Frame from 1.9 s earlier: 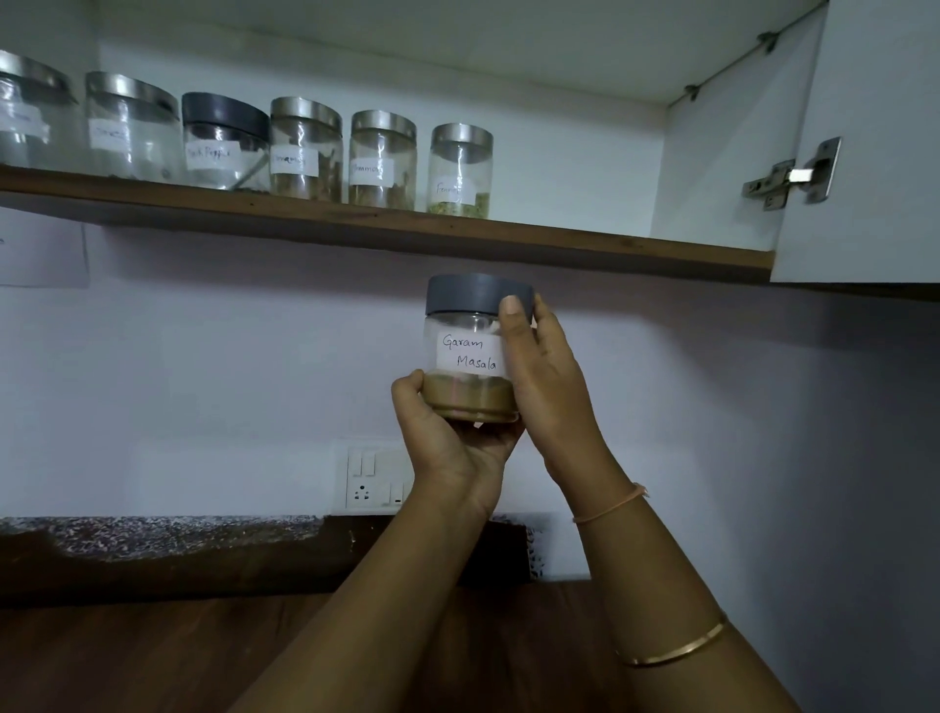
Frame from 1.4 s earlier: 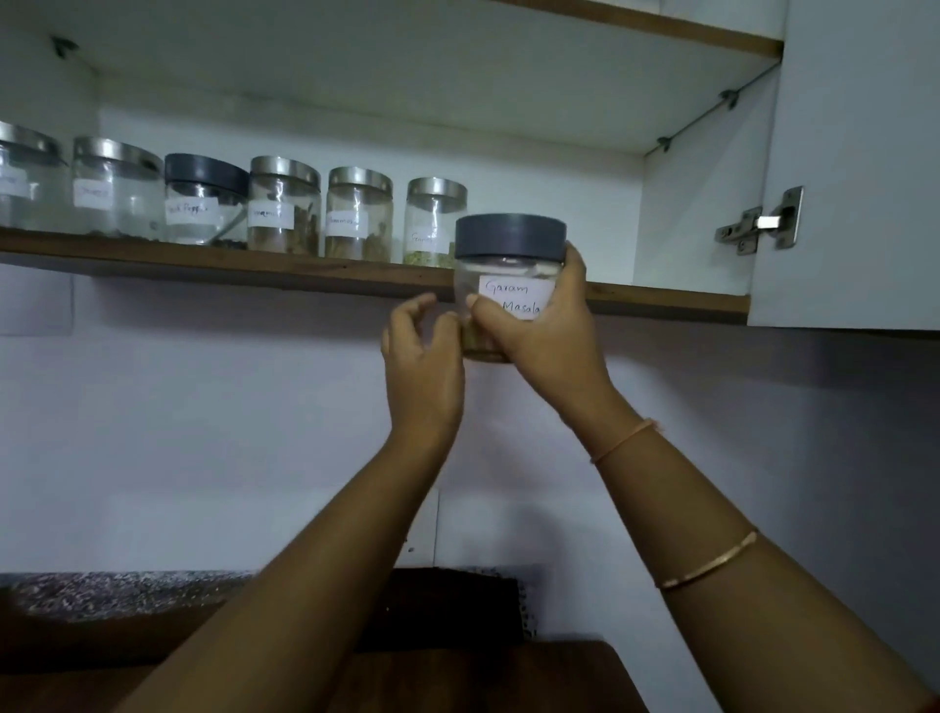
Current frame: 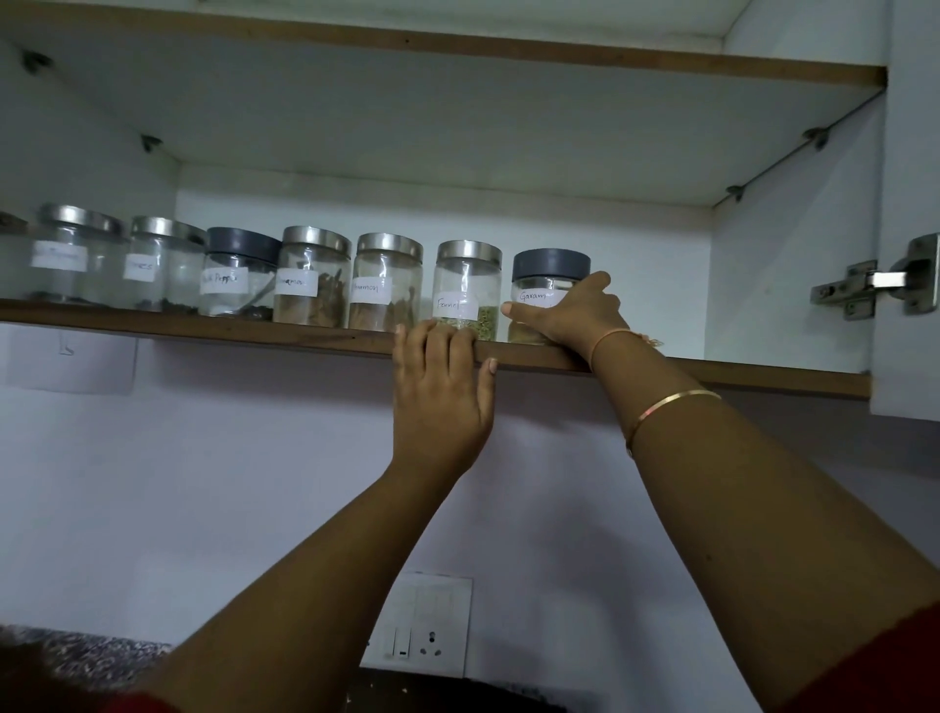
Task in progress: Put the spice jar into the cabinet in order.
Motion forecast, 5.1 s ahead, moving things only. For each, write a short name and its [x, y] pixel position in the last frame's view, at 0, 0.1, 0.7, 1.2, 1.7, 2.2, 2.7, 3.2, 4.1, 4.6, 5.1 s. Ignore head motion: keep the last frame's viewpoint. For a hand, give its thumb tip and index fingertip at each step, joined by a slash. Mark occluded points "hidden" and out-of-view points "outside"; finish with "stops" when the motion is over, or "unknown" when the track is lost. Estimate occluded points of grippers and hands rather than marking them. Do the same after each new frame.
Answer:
red chilli powder jar with steel lid: hidden hidden hidden outside outside outside outside outside [320, 623] [340, 636] [354, 585]
left hand: [482, 360]/[462, 345] [484, 365]/[463, 341] [448, 532]/[441, 476] outside outside outside outside outside [262, 627]/[390, 652] [269, 635]/[382, 641] [266, 616]/[317, 589]
right hand: [503, 305]/[586, 280] [504, 308]/[589, 285] [504, 422]/[519, 406] outside outside outside outside [228, 620]/[315, 617] [313, 487]/[339, 489] [352, 494]/[359, 512] [425, 468]/[436, 437]

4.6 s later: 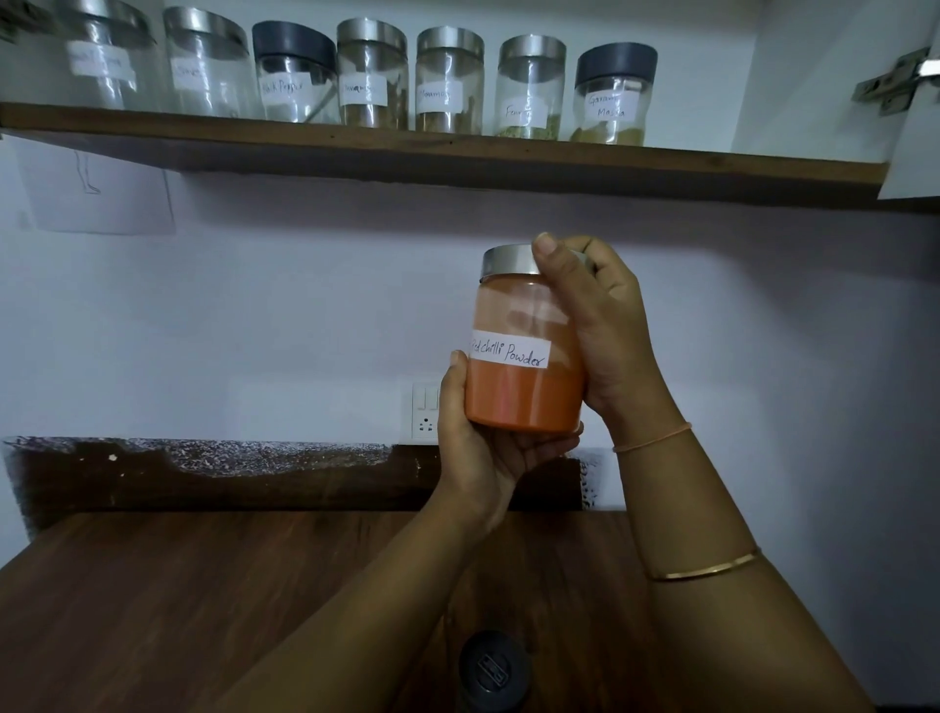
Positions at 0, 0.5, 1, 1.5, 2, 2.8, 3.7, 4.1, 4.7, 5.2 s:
red chilli powder jar with steel lid: [530, 340] [537, 307] [576, 290] [729, 127] [731, 76] [693, 108] stops
coriander powder jar with grey lid: [493, 676] [493, 676] [493, 676] [493, 676] [493, 676] [493, 676] [493, 676] [493, 676] [493, 676] [458, 625]
left hand: [464, 354]/[532, 359] [485, 327]/[501, 318] [554, 313]/[540, 293] [666, 152]/[650, 114] [616, 172]/[598, 153] [619, 164]/[598, 145] [573, 226]/[584, 156] [440, 437]/[431, 389] [367, 649]/[366, 603] [394, 590]/[392, 579]
right hand: [538, 241]/[544, 254] [585, 223]/[573, 210] [566, 278]/[593, 241] [688, 122]/[767, 67] [695, 66]/[802, 22] [652, 115]/[737, 76] [636, 176]/[670, 150] [526, 396]/[555, 364] [440, 660]/[496, 605] [441, 607]/[475, 557]

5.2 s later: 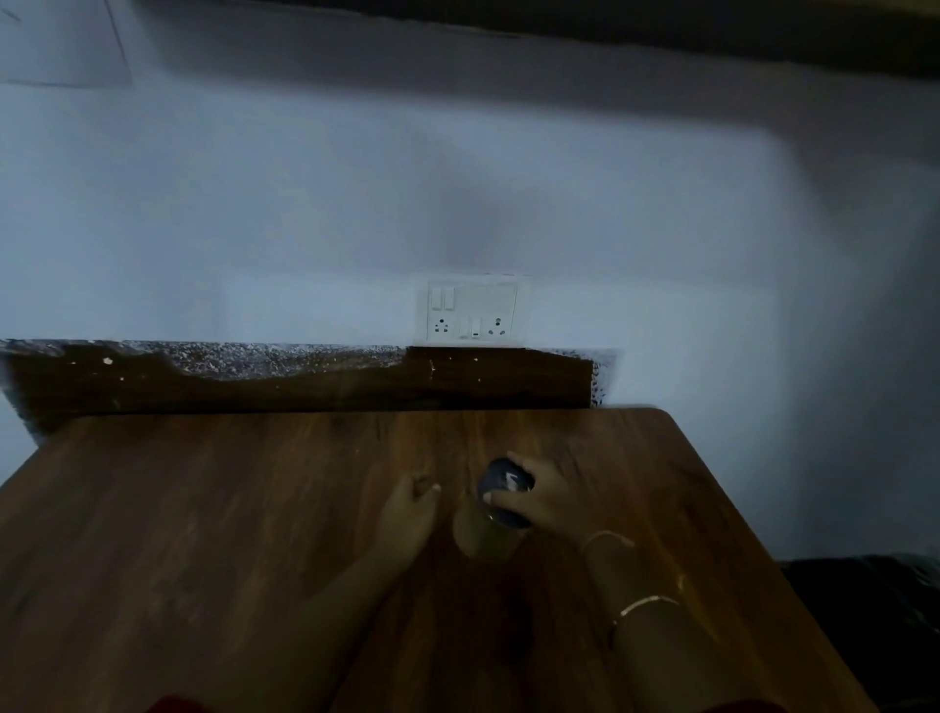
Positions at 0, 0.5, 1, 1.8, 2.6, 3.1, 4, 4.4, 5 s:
coriander powder jar with grey lid: [493, 510] [494, 368] [533, 276] [578, 228] [621, 220] [652, 209] outside outside outside
left hand: [435, 482]/[429, 472] [449, 354]/[498, 364] [555, 323]/[486, 252] [585, 286]/[506, 190] [677, 300]/[560, 155] [686, 282]/[601, 140] [888, 44]/outside outside outside
right hand: [483, 496]/[508, 451] [515, 345]/[516, 286] [602, 232]/[601, 220] [631, 191]/[557, 201] [701, 188]/[599, 182] [722, 170]/[614, 171] outside outside outside

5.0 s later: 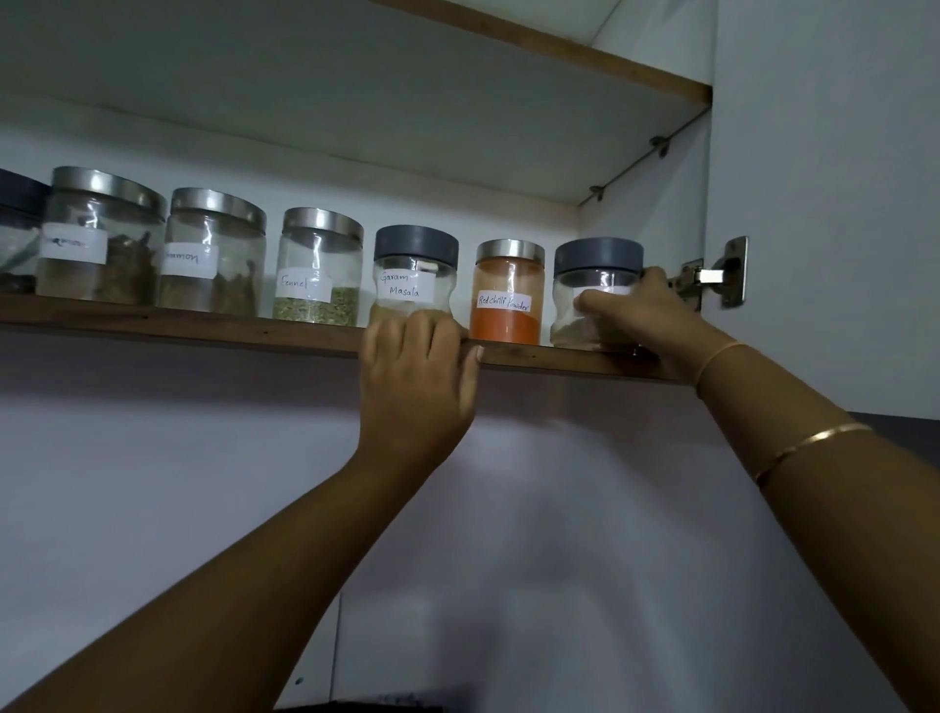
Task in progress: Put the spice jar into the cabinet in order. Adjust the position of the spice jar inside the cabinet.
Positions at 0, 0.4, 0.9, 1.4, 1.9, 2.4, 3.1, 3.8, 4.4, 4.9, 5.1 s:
left hand: [468, 346]/[447, 341] [465, 346]/[445, 341] [461, 343]/[444, 343] [459, 358]/[454, 338] [167, 309]/[196, 262] outside outside outside outside outside outside
right hand: [576, 302]/[611, 279] [566, 313]/[588, 300] [563, 319]/[608, 294] [514, 312]/[553, 261] [238, 237]/[251, 198] outside outside outside outside outside outside

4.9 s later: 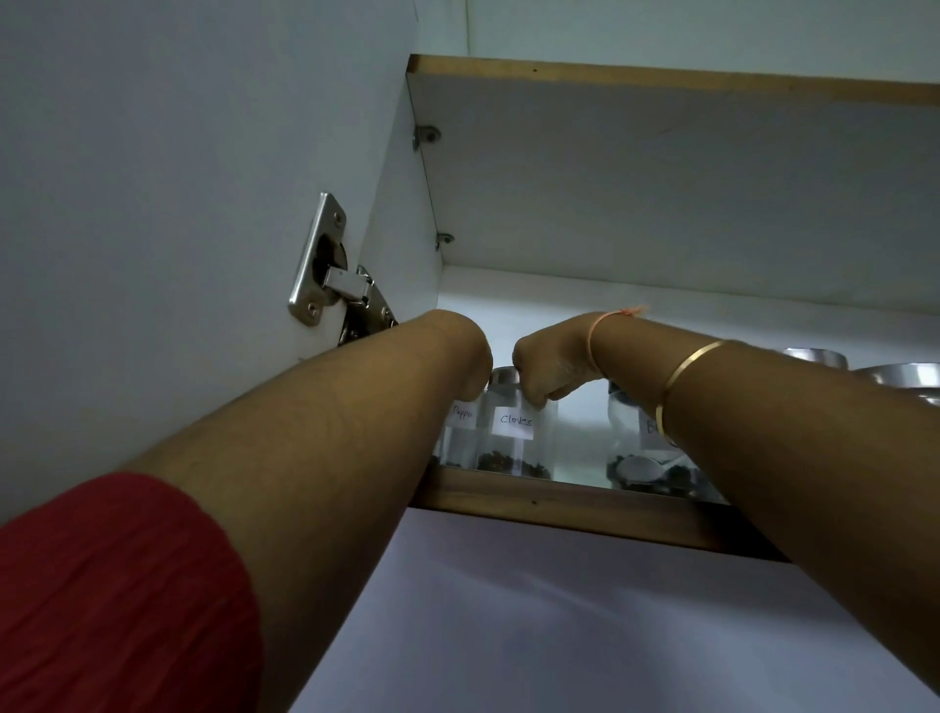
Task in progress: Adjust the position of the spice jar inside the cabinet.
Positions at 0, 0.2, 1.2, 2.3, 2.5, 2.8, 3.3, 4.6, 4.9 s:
black pepper jar with steel lid: [461, 422] [463, 421] [496, 439] stops
cloves jar with steel lid: [517, 423] [516, 423] [570, 443] [570, 443] [570, 443] [570, 443] [570, 443] [570, 443] hidden
black pepper jar with grey lid: [646, 440] [646, 440] [646, 440] [643, 425] [633, 426] [621, 430] [607, 436] [601, 458] [601, 458]
cinnamon jar with steel lid: [814, 429] [814, 429] [814, 429] [758, 432] [745, 434] [721, 436] [695, 441] [675, 452] [675, 452]
left hand: [456, 383]/[465, 363] [449, 390]/[461, 370] [639, 329]/[635, 288] [676, 395]/[631, 379] [665, 397]/[623, 377] [652, 407]/[632, 369] [640, 414]/[617, 377] [675, 362]/[646, 333] [783, 346]/[756, 331]
right hand: [533, 401]/[524, 398] [526, 412]/[517, 398] [682, 279]/[659, 281] [734, 377]/[745, 372] [725, 380]/[730, 367] [713, 389]/[721, 382] [690, 405]/[696, 388] [712, 360]/[725, 374] [787, 316]/[768, 328]

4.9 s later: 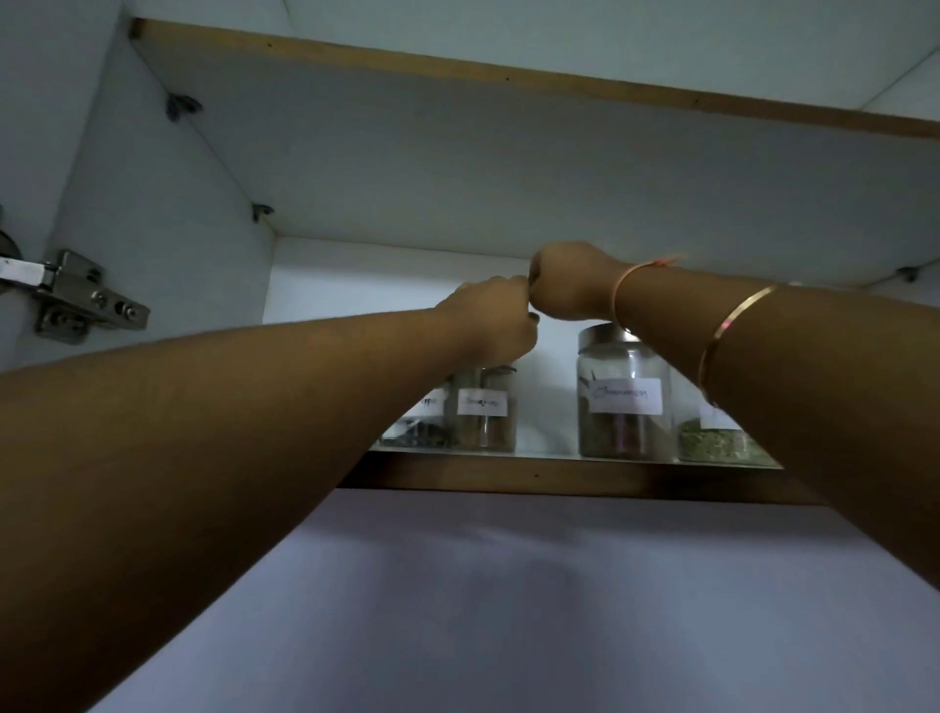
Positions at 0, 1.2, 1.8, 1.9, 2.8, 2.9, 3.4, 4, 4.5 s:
garam masala jar with grey lid: [871, 402] [871, 402] [871, 402] [871, 402] [871, 402] [871, 402] [871, 402] [871, 402] outside
cinnamon jar with steel lid: [624, 394] [637, 394] [609, 394] [605, 395] [560, 406] [559, 406] [558, 408] [575, 415] hidden
fennel jar with steel lid: [723, 428] [734, 401] [704, 399] [700, 400] [630, 411] [627, 411] [630, 412] [673, 424] [673, 424]
left hand: [532, 311]/[525, 298] [648, 342]/[617, 323] [609, 364]/[599, 329] [607, 366]/[597, 331] [570, 383]/[548, 364] [563, 381]/[550, 362] [571, 382]/[559, 358] [691, 328]/[670, 321] [891, 330]/[834, 298]
right hand: [537, 285]/[534, 295] [659, 341]/[690, 353] [675, 383]/[665, 342] [675, 382]/[663, 337] [614, 388]/[623, 374] [617, 391]/[623, 378] [617, 403]/[607, 355] [715, 321]/[691, 283] [872, 316]/[839, 282]

